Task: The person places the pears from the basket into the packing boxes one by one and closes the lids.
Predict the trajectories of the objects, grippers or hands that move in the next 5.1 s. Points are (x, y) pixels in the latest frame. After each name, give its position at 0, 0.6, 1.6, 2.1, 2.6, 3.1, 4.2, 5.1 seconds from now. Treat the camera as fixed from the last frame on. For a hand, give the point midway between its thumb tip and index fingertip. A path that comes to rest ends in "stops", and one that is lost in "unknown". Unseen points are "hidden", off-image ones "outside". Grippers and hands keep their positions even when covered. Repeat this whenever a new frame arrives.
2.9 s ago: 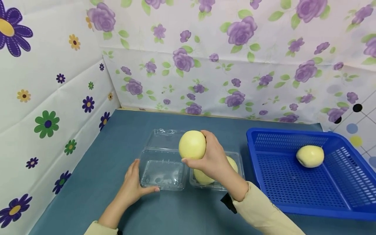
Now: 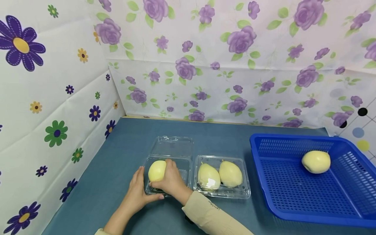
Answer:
right hand: (156, 169) (155, 171) (155, 169) (156, 168) (156, 167) (159, 164) (164, 163) (166, 164)

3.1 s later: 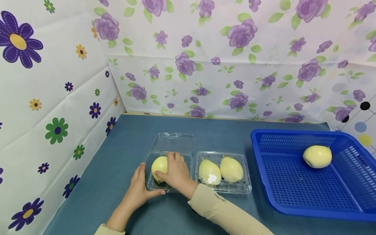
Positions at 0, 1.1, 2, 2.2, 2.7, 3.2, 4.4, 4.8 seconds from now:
right hand: (160, 161) (165, 160) (167, 161) (170, 162) (177, 158) (183, 156) (202, 145) (212, 141)

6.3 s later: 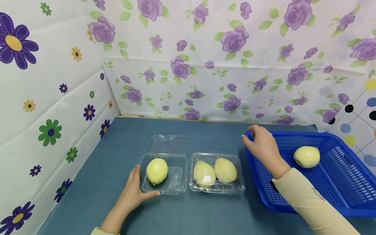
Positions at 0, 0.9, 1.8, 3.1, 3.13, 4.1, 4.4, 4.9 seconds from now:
right hand: (241, 134) (253, 134) (263, 136) (279, 136) (280, 136) (294, 140) (298, 141) (305, 146)

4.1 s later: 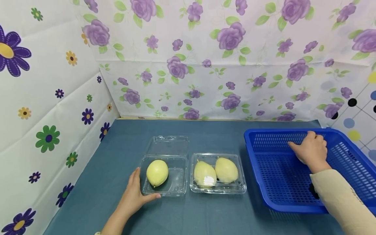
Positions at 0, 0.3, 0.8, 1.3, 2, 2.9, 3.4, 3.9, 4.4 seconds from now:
right hand: (295, 137) (300, 138) (307, 143) (308, 146) (307, 149) (306, 150) (307, 151) (307, 150) (305, 147)

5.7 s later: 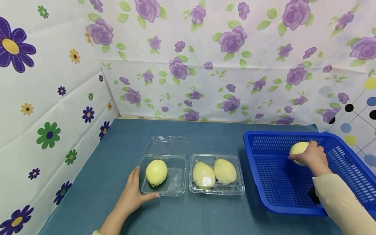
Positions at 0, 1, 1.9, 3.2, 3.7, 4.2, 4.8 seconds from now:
pale yellow pear: (301, 153) (297, 152) (287, 146) (266, 141) (255, 137) (244, 138) (233, 139)
right hand: (297, 149) (292, 148) (282, 142) (260, 138) (249, 135) (239, 136) (229, 137)

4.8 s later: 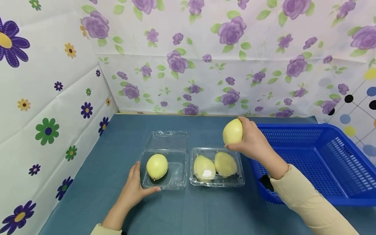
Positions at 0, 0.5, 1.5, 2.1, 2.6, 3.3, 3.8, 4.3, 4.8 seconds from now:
pale yellow pear: (233, 133) (225, 139) (212, 151) (201, 155) (194, 158) (184, 160) (181, 161) (175, 163) (173, 165)
right hand: (229, 131) (222, 137) (208, 148) (197, 152) (190, 155) (180, 157) (177, 158) (171, 160) (169, 163)

